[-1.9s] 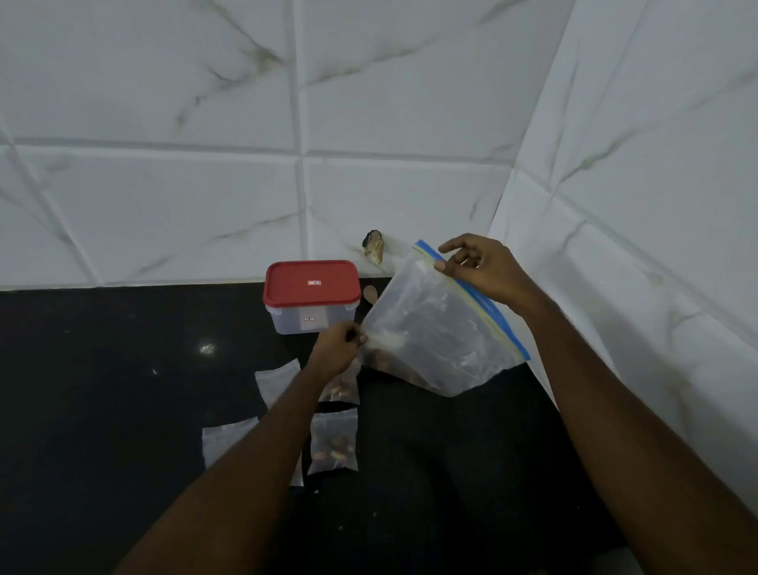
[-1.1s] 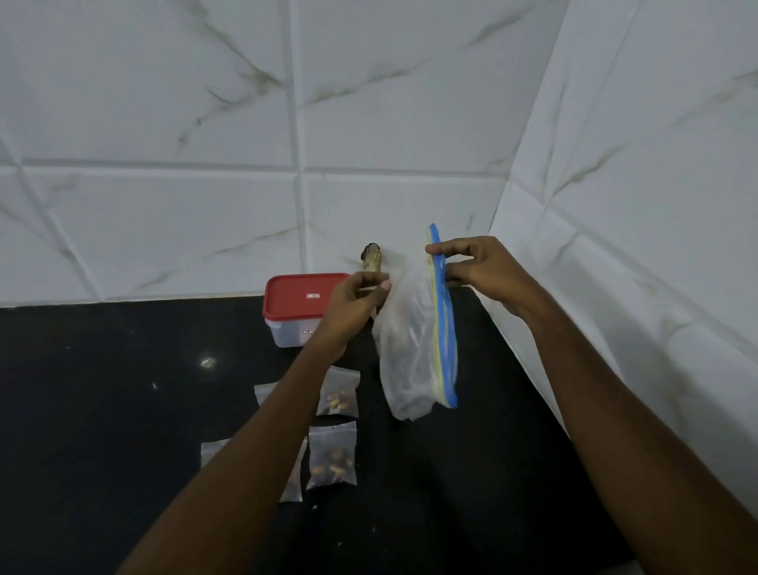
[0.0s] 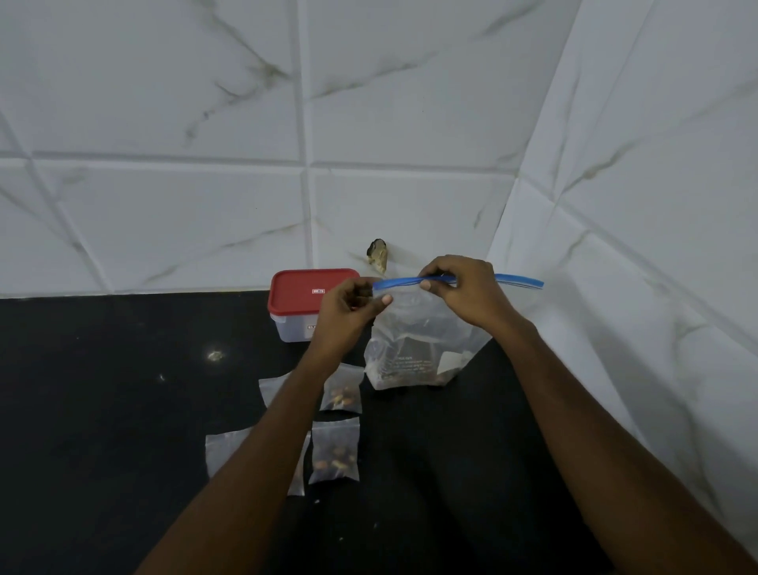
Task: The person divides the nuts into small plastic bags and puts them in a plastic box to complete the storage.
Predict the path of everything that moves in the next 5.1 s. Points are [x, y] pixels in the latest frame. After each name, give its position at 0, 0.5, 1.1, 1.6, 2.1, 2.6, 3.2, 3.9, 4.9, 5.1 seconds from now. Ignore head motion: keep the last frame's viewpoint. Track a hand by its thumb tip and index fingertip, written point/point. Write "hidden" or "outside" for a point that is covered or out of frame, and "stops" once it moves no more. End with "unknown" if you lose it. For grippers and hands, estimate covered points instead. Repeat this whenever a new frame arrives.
large clear zip bag with blue seal: [426, 333] [433, 335] [433, 328] [441, 320] [442, 322] [429, 317] [414, 321] [419, 317] [411, 415] [406, 441]
left hand: [386, 298]/[381, 285] [399, 296]/[399, 292] [406, 310]/[403, 305] [385, 367]/[381, 352] [368, 364]/[368, 359] [390, 310]/[384, 319] [390, 282]/[390, 291] [355, 276]/[363, 283] [346, 431]/[341, 418] [337, 460]/[342, 447]
right hand: [419, 282]/[417, 280] [405, 267]/[404, 268] [408, 260]/[407, 259] [425, 237]/[426, 238] [434, 235]/[434, 238] [408, 246]/[409, 233] [397, 270]/[408, 234] [488, 287]/[487, 294] [472, 450]/[478, 430] [463, 486]/[474, 478]

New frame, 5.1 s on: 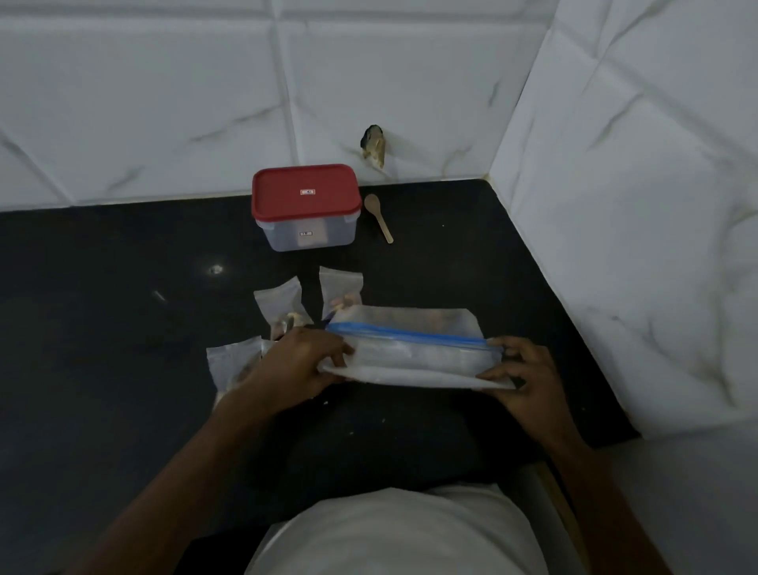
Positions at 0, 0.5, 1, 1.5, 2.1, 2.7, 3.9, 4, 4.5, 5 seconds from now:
large clear zip bag with blue seal: [412, 349] [410, 340] [409, 332] [405, 331] [402, 336] [405, 354] [459, 330] [458, 328] [438, 324] [438, 324]
left hand: [343, 369]/[346, 357] [346, 329]/[350, 323] [356, 310]/[351, 308] [367, 319]/[375, 289] [380, 336]/[375, 302] [390, 334]/[383, 323] [445, 330]/[445, 298] [447, 325]/[447, 296] [410, 278]/[411, 253] [305, 242]/[294, 236]
right hand: [470, 388]/[481, 380] [479, 331]/[474, 333] [466, 316]/[473, 324] [441, 314]/[447, 288] [414, 332]/[417, 304] [408, 335]/[418, 327] [460, 338]/[466, 310] [463, 336]/[466, 310] [442, 296]/[445, 270] [379, 247]/[378, 221]

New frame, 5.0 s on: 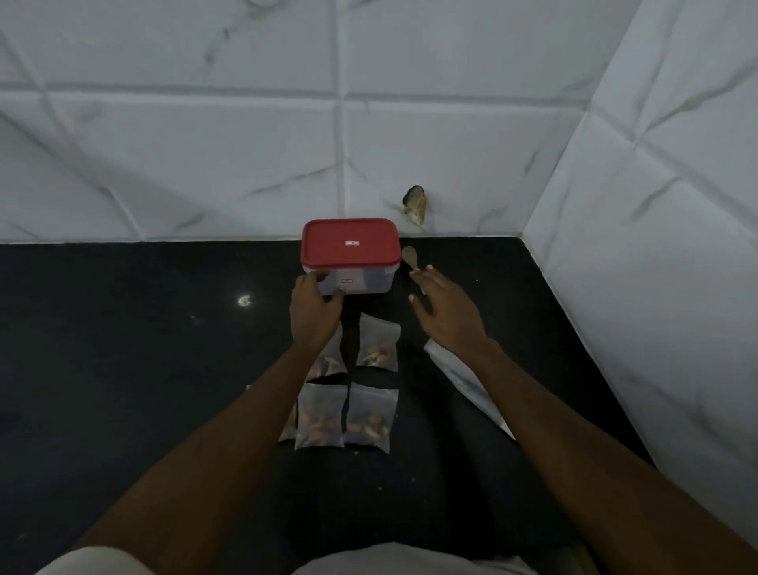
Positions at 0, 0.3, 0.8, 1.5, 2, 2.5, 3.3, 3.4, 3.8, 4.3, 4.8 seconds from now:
large clear zip bag with blue seal: [465, 382] [465, 382] [465, 382] [465, 382] [465, 382] [465, 382] [494, 376] [495, 382] [491, 392] [480, 372] [397, 269]
red plastic lid: [351, 243] [351, 243] [345, 239] [349, 249] [348, 209] [476, 260] [479, 287] stops
left hand: [344, 287]/[333, 281] [330, 287]/[292, 269] [324, 286]/[314, 267] [324, 291]/[319, 281] [331, 296]/[321, 283] [330, 295]/[293, 283] [451, 330]/[434, 339] [453, 337]/[441, 343] [459, 352]/[445, 337] [453, 355]/[445, 342] [362, 251]/[355, 242]
right hand: [413, 296]/[412, 271] [369, 272]/[369, 244] [317, 268]/[329, 238] [319, 278]/[328, 257] [338, 212]/[345, 225] [511, 263]/[506, 268] [499, 357]/[503, 371] [505, 371]/[524, 391] [501, 384]/[520, 374] [493, 355]/[503, 362] [416, 252]/[419, 249]

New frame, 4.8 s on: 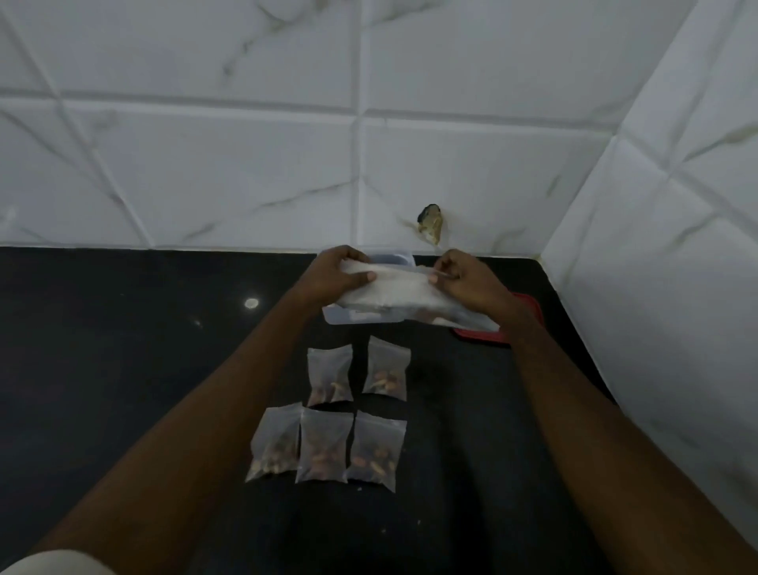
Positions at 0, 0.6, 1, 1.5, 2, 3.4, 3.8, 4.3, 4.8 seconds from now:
large clear zip bag with blue seal: [410, 294] [355, 260] [358, 267] [356, 277] [364, 279] [377, 285] stops
small bag of nuts: [387, 369] [387, 369] [387, 369] [387, 369] [387, 369] [383, 363] [386, 361] [390, 337] [372, 264]
left hand: [374, 272]/[367, 262] [325, 249]/[319, 239] [329, 257]/[327, 246] [348, 265]/[345, 247] [343, 283]/[342, 283] [370, 340]/[365, 330] [374, 360]/[366, 335] [386, 345]/[381, 315] [361, 278]/[357, 242]
right hand: [431, 276]/[433, 272] [371, 253]/[376, 241] [384, 272]/[380, 272] [373, 283]/[376, 279] [378, 289]/[385, 281] [418, 351]/[411, 342] [405, 369]/[401, 358] [396, 348]/[392, 322] [375, 278]/[374, 249]

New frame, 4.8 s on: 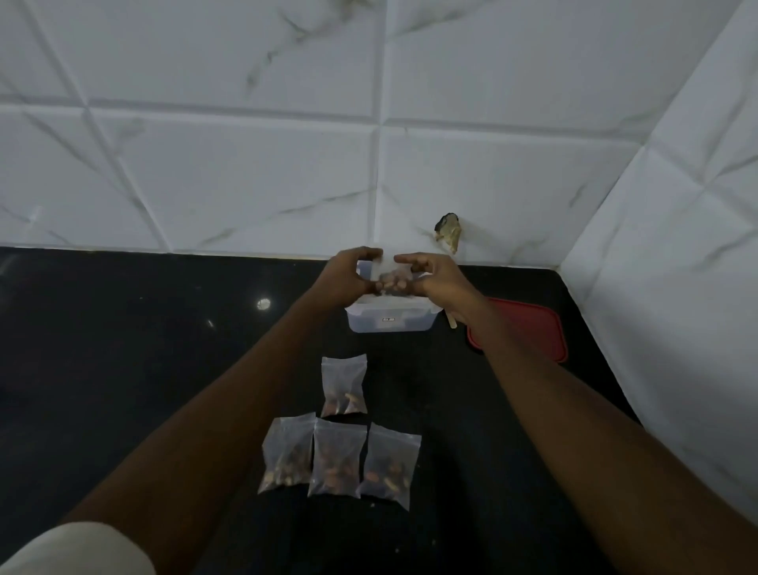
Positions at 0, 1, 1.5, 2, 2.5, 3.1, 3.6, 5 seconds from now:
small bag of nuts: [393, 276] [380, 292] [373, 290] stops
small bag of nuts: [345, 385] [345, 385] [345, 385] [351, 384] [386, 347] [403, 273] [402, 283] [407, 285]
left hand: [382, 291]/[378, 254] [371, 290]/[370, 272] [336, 302]/[326, 297] [339, 362]/[336, 364] [374, 343]/[375, 335] [391, 296]/[394, 252] [390, 299]/[398, 270] [400, 273]/[397, 264]
right hand: [396, 291]/[396, 261] [382, 292]/[382, 277] [402, 302]/[400, 300] [367, 382]/[364, 369] [395, 352]/[390, 333] [403, 284]/[406, 253] [412, 285]/[407, 271] [414, 266]/[417, 264]

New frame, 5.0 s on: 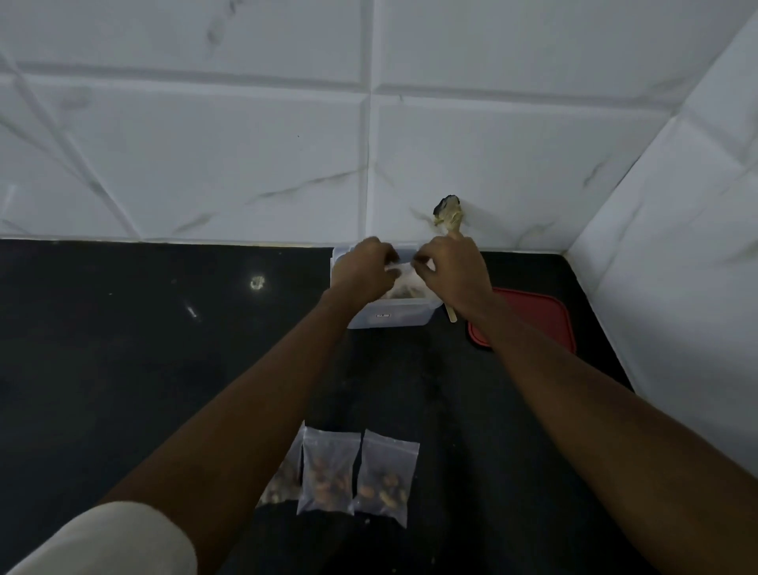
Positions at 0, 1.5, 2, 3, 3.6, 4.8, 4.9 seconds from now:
small bag of nuts: [406, 282] [408, 298] [408, 298] hidden hidden hidden hidden
small bag of nuts: [386, 477] [388, 474] [409, 409] [396, 272] [378, 279] [373, 289] [373, 285]
left hand: [398, 268]/[395, 256] [390, 443]/[381, 417] [403, 394]/[388, 374] [389, 289]/[383, 239] [361, 277]/[361, 254] [359, 292]/[360, 278] [364, 281]/[368, 262]
right hand: [414, 260]/[417, 257] [426, 443]/[419, 444] [425, 404]/[422, 404] [405, 293]/[404, 250] [374, 285]/[375, 258] [373, 292]/[380, 279] [374, 282]/[380, 268]

